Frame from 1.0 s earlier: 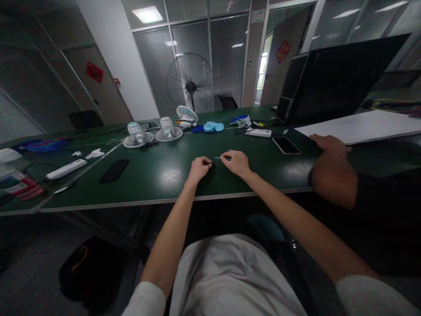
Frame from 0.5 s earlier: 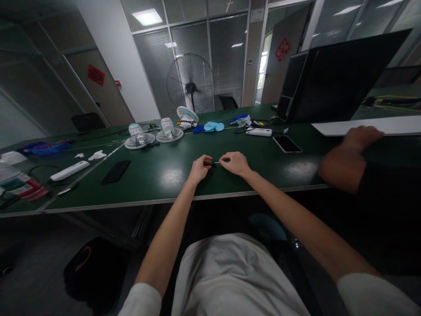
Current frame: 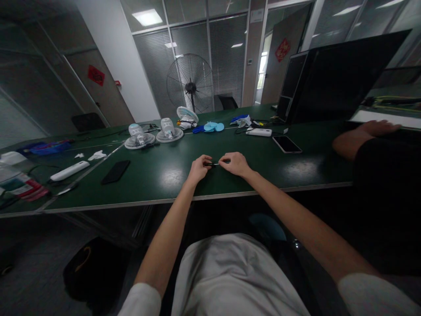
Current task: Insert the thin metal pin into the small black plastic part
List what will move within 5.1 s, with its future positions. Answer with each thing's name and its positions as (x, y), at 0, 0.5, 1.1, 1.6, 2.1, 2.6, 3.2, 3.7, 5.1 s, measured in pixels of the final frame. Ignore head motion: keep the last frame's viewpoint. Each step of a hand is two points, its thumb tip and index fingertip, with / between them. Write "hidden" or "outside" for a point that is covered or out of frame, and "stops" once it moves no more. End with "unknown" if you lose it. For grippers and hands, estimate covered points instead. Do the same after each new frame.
small black plastic part: (210, 165) (210, 165) (209, 166) (195, 167) (155, 173) stops
left hand: (210, 168)/(212, 160) (211, 169)/(212, 160) (211, 169)/(213, 160) (196, 170)/(197, 163) (156, 176)/(153, 172) (151, 179)/(149, 177) (148, 170)/(146, 171) (155, 170)/(153, 171) (129, 168)/(111, 171)

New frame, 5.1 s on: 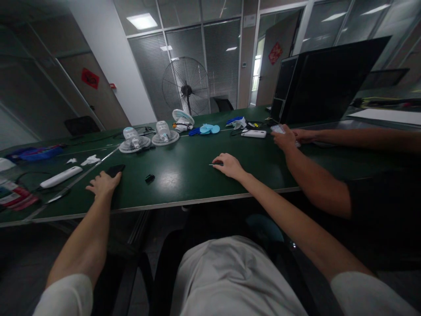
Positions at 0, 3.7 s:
left hand: (122, 173)/(104, 176) (122, 172)/(121, 167)

